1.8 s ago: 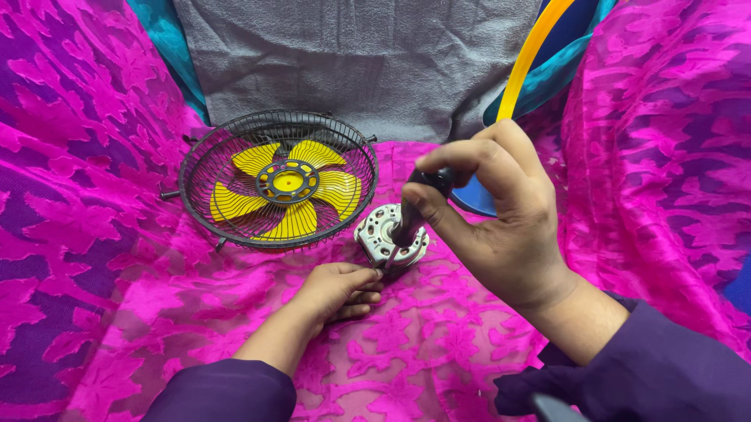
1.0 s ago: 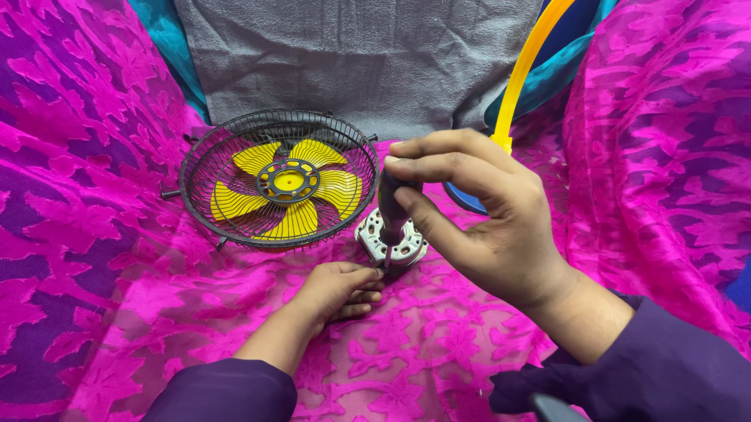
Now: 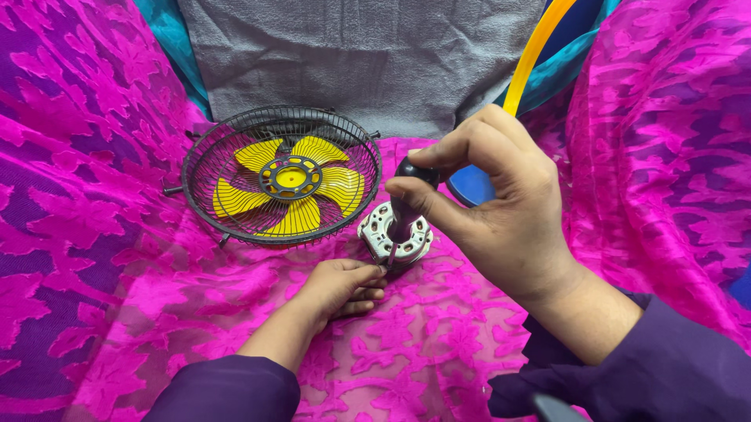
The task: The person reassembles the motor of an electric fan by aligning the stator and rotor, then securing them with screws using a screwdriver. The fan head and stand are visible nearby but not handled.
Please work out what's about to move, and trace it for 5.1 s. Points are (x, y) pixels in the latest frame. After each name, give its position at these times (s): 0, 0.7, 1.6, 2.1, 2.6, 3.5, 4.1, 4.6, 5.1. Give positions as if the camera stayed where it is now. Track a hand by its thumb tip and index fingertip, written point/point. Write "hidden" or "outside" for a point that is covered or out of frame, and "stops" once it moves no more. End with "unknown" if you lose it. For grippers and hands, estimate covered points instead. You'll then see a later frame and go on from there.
black-handled screwdriver: (402, 215) (409, 209) (412, 207) (418, 209) (417, 210) (411, 210) (413, 210) (412, 216) (473, 208)
right hand: (393, 182)/(423, 159) (408, 189)/(410, 161) (423, 187)/(420, 163) (426, 188)/(421, 163) (421, 187)/(425, 168) (407, 194)/(412, 162) (414, 199)/(408, 161) (423, 203)/(408, 159) (521, 139)/(516, 107)

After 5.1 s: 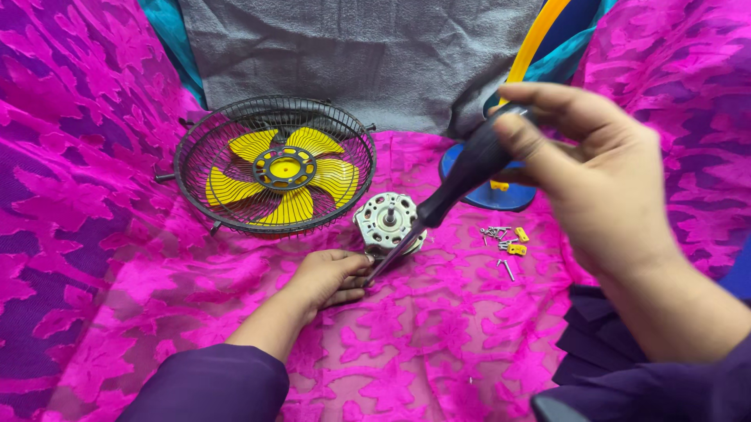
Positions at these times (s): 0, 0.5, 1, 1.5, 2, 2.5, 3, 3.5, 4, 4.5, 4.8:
black-handled screwdriver: (452, 191) (502, 206) (456, 254) stops
silver fan motor: (391, 226) (391, 226) (391, 226) (403, 232) (421, 230) (436, 222) (422, 233) (415, 233) (421, 231) (417, 224) (415, 221)
long silver screw: hidden hidden hidden hidden (516, 230) (454, 224) (416, 231) hidden hidden hidden hidden
left hand: (368, 261)/(371, 264) (369, 267)/(371, 270) (370, 268)/(371, 269) (395, 255)/(351, 226) (407, 215)/(395, 202) (419, 196)/(421, 180) (430, 209)/(431, 197) (419, 216)/(439, 194) (409, 223)/(430, 199) (409, 235)/(385, 220) (397, 246)/(385, 245)
right hand: (512, 130)/(508, 98) (539, 220)/(526, 225) (522, 246)/(516, 239) (526, 248)/(517, 235) (526, 238)/(529, 226) (469, 222)/(465, 210) (423, 238)/(426, 227) (410, 246)/(417, 232) (481, 235)/(475, 220) (504, 236)/(500, 228) (491, 240)/(491, 230)

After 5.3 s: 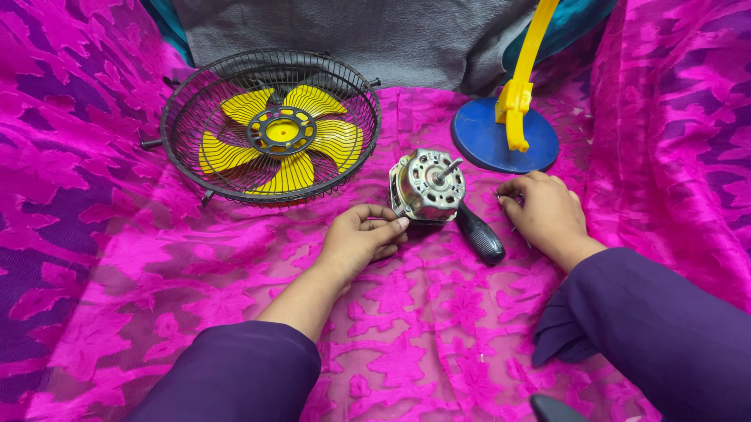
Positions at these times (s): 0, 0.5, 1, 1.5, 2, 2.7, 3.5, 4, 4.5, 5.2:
left hand: (402, 223)/(394, 217) (401, 225)/(395, 217) (401, 224)/(394, 217) (395, 214)/(408, 224) (396, 222)/(404, 218) (401, 224)/(399, 228) (407, 245)/(403, 236) (390, 218)/(391, 220) stops
right hand: (502, 201)/(503, 192) (498, 202)/(503, 196) (492, 192)/(497, 183) (426, 208)/(437, 193) (412, 221)/(412, 211) (423, 223)/(411, 204) (436, 269)/(432, 255) (420, 232)/(405, 206) (419, 233)/(404, 209) (424, 224)/(406, 198)

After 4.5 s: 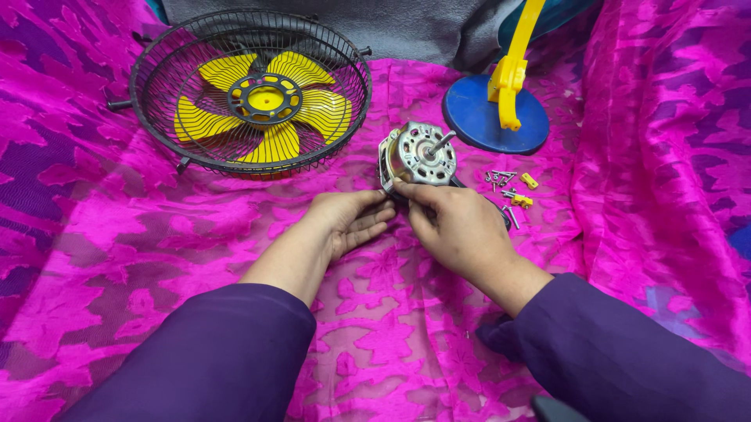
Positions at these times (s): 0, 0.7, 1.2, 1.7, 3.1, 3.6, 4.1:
left hand: (379, 192)/(384, 197) (378, 194)/(383, 195) (380, 186)/(381, 190) (383, 210)/(367, 192) (392, 188)/(387, 181) (397, 191)/(384, 181) (399, 186)/(380, 181)
right hand: (411, 209)/(396, 184) (417, 200)/(399, 173) (417, 203)/(400, 181) (423, 196)/(406, 171) (422, 194)/(407, 162) (416, 212)/(403, 177) (424, 225)/(409, 176)

